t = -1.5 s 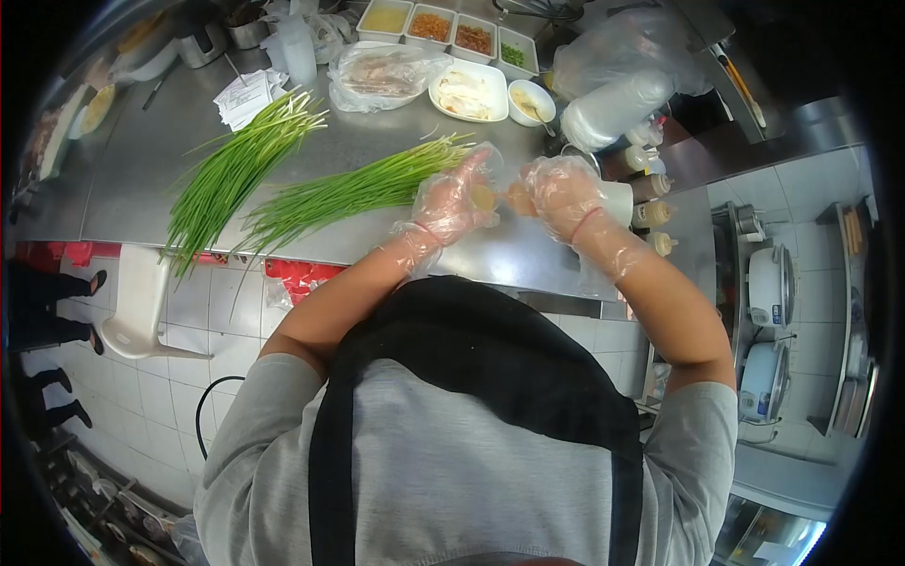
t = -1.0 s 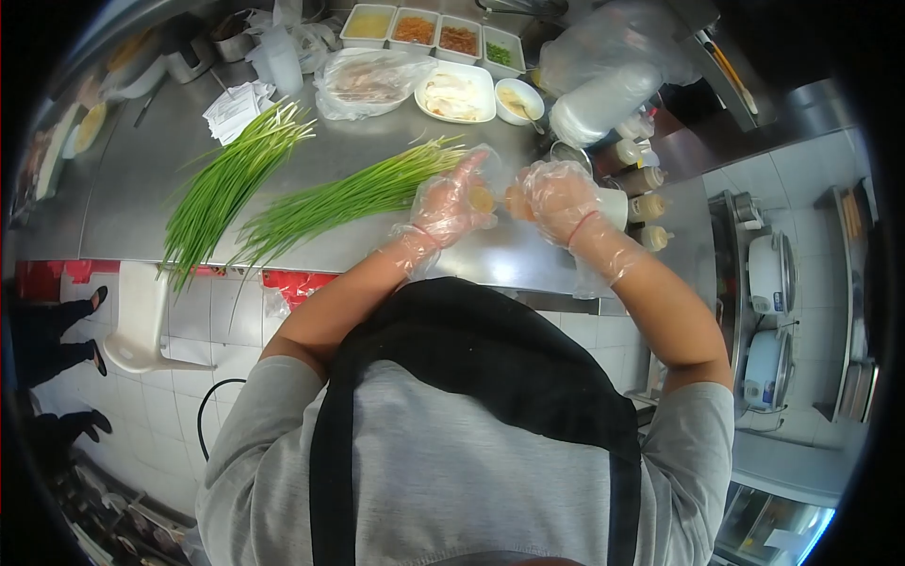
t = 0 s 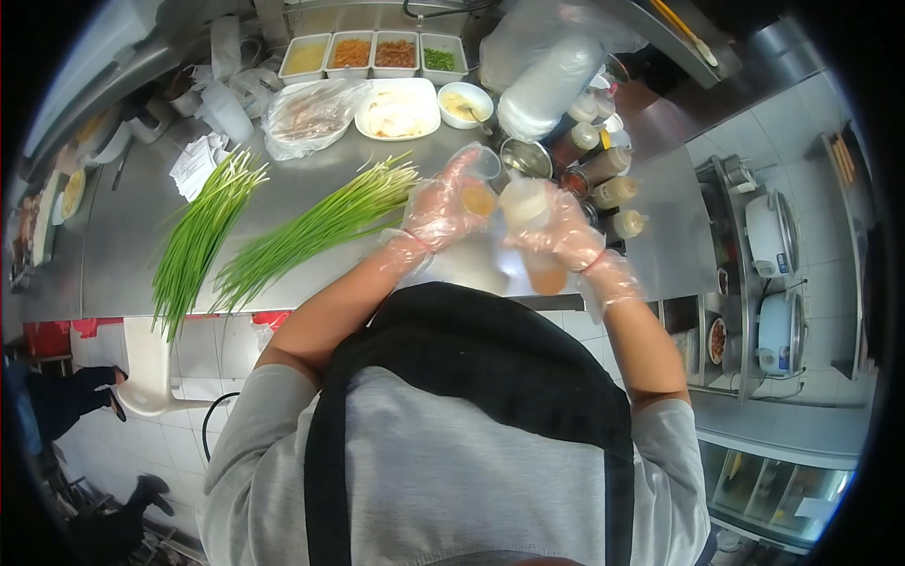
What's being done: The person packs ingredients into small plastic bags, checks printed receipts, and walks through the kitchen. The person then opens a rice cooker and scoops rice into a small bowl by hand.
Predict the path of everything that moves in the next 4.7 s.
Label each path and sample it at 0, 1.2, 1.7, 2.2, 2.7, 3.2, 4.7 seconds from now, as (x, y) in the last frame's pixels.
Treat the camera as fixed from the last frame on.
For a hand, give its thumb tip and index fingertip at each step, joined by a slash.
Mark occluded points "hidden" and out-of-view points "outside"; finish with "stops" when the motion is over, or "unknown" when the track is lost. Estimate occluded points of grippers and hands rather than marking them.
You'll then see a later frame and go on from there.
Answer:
translucent squeeze bottle of orange sauce: (534, 233) (599, 143) stops
small plastic sauce cup: (479, 200) (453, 218) stops
left hand: (484, 224)/(474, 151) (461, 237)/(444, 170) (456, 241)/(431, 171) (453, 242)/(436, 177) (453, 232)/(441, 193) (446, 222)/(438, 192) (578, 23)/(578, 14)
right hand: (511, 237)/(520, 189) (616, 118)/(624, 107) (478, 191)/(462, 195) (457, 222)/(457, 211) (456, 220)/(461, 207) (454, 216)/(459, 213) (522, 159)/(533, 124)

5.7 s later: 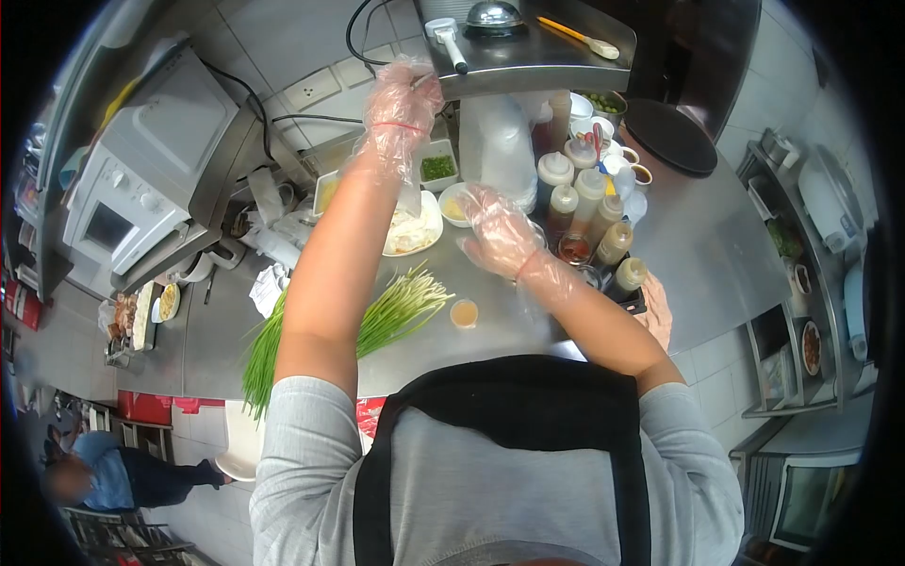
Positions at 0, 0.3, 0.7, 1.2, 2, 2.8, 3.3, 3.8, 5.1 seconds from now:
small plastic sauce cup: (464, 314) (464, 314) (464, 314) (464, 314) (464, 314) (465, 314) (473, 303) (444, 341) (451, 341)
small clear plastic bag: (419, 113) (385, 113) (369, 256) (395, 286) (423, 298) (405, 304) (435, 321) (433, 341) (449, 336)
left hand: (413, 68)/(417, 63) (290, 104)/(305, 99) (300, 234)/(313, 227) (386, 312)/(379, 296) (407, 307)/(395, 279) (387, 321)/(385, 300) (417, 334)/(415, 321) (439, 354)/(425, 340) (444, 349)/(443, 337)
right hand: (469, 241)/(467, 194) (464, 226)/(474, 169) (400, 252)/(394, 214) (424, 264)/(414, 238) (447, 282)/(448, 247) (459, 330)/(456, 309) (464, 320)/(469, 302) (449, 354)/(439, 341) (446, 353)/(432, 329)

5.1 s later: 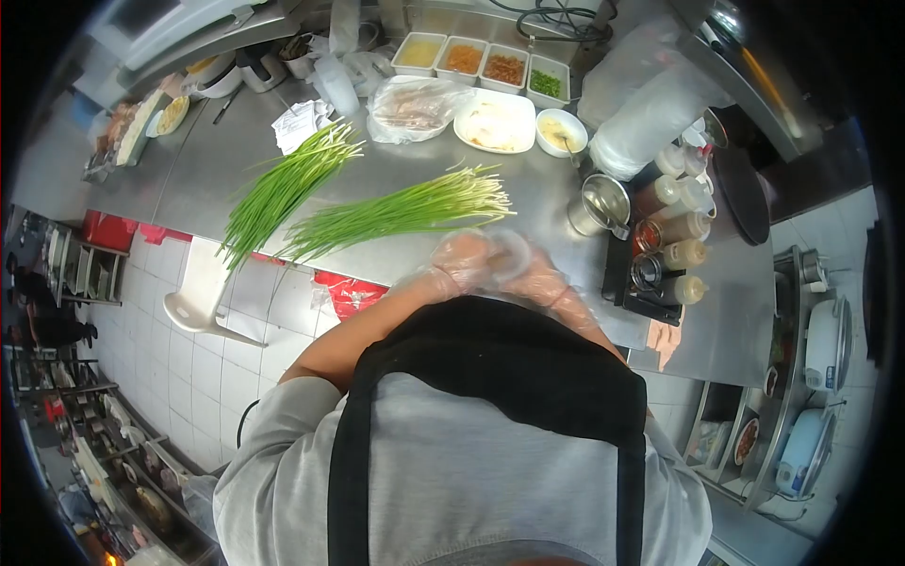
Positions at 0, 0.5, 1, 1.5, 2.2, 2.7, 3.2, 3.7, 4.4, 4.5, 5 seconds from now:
small plastic sauce cup: (498, 260) (494, 259) (470, 253) hidden hidden hidden hidden hidden hidden hidden hidden
small clear plastic bag: (505, 256) (492, 252) (509, 246) (500, 221) (523, 258) (504, 244) (462, 221) (504, 251) (505, 256) (517, 246) (557, 273)
left hand: (496, 268)/(497, 254) (430, 235)/(437, 187) (509, 270)/(506, 238) (508, 270)/(510, 244) (495, 256)/(500, 238) (501, 250)/(502, 224) (503, 276)/(497, 238) (518, 272)/(516, 244) (521, 257)/(522, 243) (514, 265)/(517, 247) (526, 256)/(520, 247)
right hand: (492, 271)/(488, 240) (482, 276)/(497, 232) (530, 232)/(533, 222) (500, 268)/(486, 250) (504, 257)/(503, 250) (485, 248)/(488, 239) (480, 260)/(488, 226) (523, 238)/(533, 208) (518, 271)/(513, 258) (523, 268)/(527, 244) (556, 272)/(567, 278)

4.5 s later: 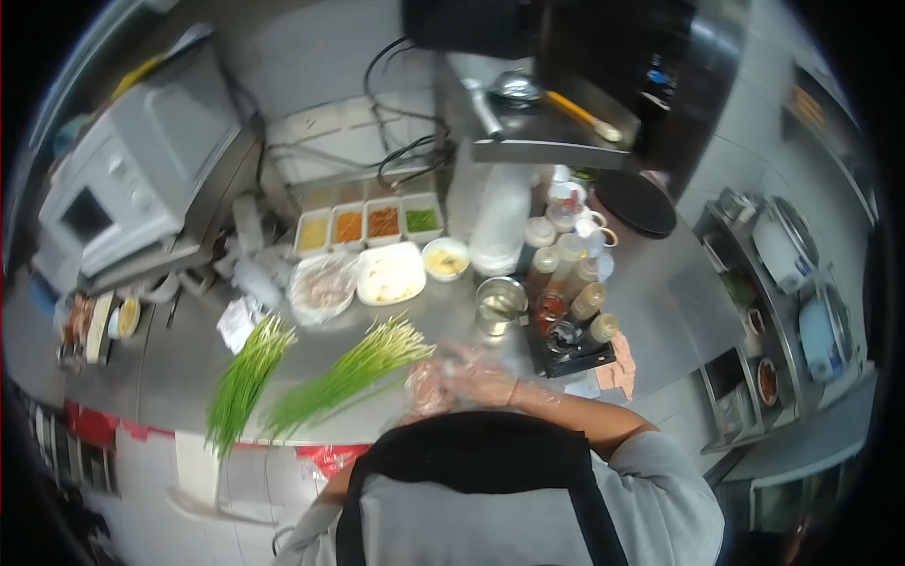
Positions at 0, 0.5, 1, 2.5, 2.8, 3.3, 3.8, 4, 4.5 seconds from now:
small clear plastic bag: (444, 371) (467, 386) (455, 376) (431, 361) (437, 356) (439, 363) (438, 370) (443, 367) (453, 363)
left hand: (453, 385)/(449, 370) (449, 378)/(442, 373) (465, 365)/(469, 359) (437, 358)/(435, 341) (441, 352)/(440, 348) (438, 361)/(443, 359) (436, 357)/(436, 357) (446, 365)/(439, 356) (457, 372)/(456, 358)
right hand: (448, 388)/(445, 368) (475, 380)/(489, 379) (459, 359)/(453, 364) (445, 372)/(443, 349) (450, 354)/(458, 329) (449, 349)/(454, 331) (452, 363)/(450, 360) (456, 359)/(453, 354) (461, 363)/(457, 356)

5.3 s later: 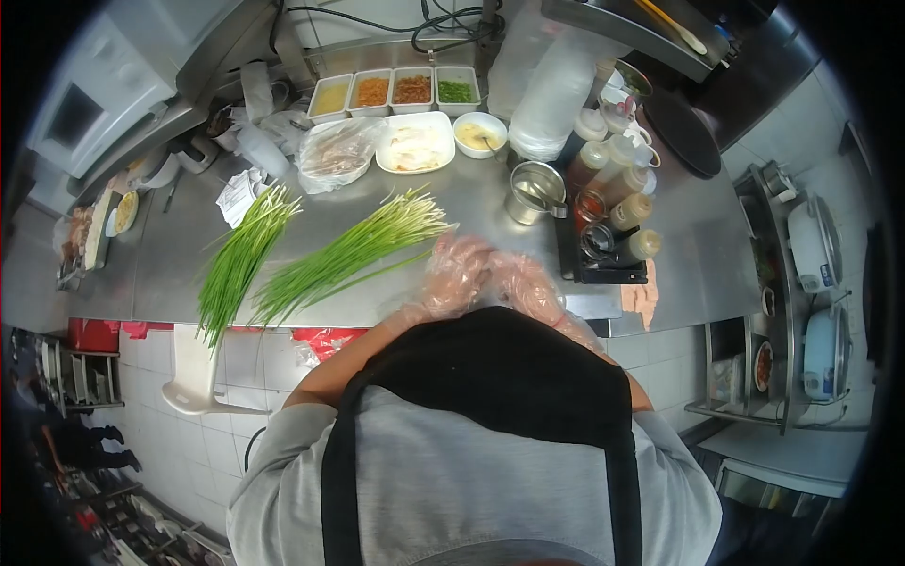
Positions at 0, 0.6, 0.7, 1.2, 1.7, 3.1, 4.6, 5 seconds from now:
small plastic sauce cup: hidden hidden hidden (530, 228) (530, 228) hidden (493, 297) (493, 280)
small clear plastic bag: (489, 276) (503, 283) (508, 282) (532, 227) (532, 227) hidden (498, 286) (496, 272)
red-handled scissors: hidden hidden hidden hidden (672, 111) (558, 181) (538, 297) (581, 287)
left hand: (480, 275)/(488, 259) (493, 283)/(498, 266) (498, 285)/(503, 270) (522, 242)/(515, 214) (467, 214)/(461, 191) (497, 283)/(512, 256) (508, 285)/(531, 259) (504, 264)/(521, 236)
right hand: (493, 266)/(486, 273) (522, 267)/(516, 282) (521, 269)/(511, 283) (663, 105)/(659, 99) (691, 107)/(686, 102) (554, 204)/(560, 163) (542, 323)/(536, 293) (578, 327)/(580, 286)

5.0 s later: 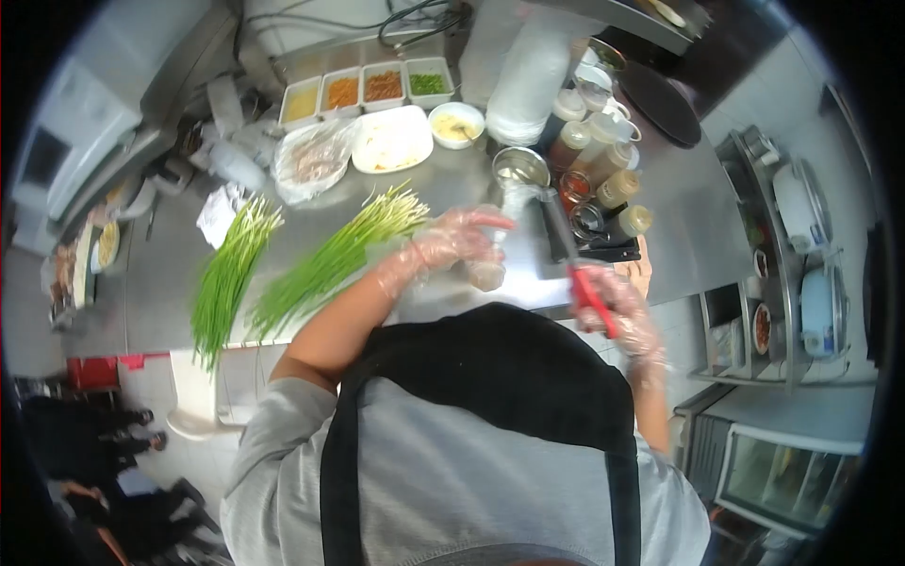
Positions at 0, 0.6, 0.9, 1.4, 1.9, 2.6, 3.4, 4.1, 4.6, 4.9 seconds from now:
small plastic sauce cup: (485, 272) (475, 247) stops
small clear plastic bag: (488, 263) (474, 244) stops
red-handled scissors: (577, 272) (654, 128) (621, 102) (608, 93) (595, 84) (595, 84) (595, 84) (595, 84) (595, 84) hidden
left hand: (495, 256)/(510, 225) (442, 249)/(440, 243) (468, 331)/(475, 323) (519, 369)/(515, 363) (503, 336)/(499, 332) (479, 342)/(478, 336) (307, 296)/(306, 265) outside outside (237, 1)/outside
right hand: (578, 313)/(575, 270) (665, 138)/(659, 128) (626, 104)/(629, 100) (589, 60)/(593, 50) (693, 76)/(692, 62) unknown

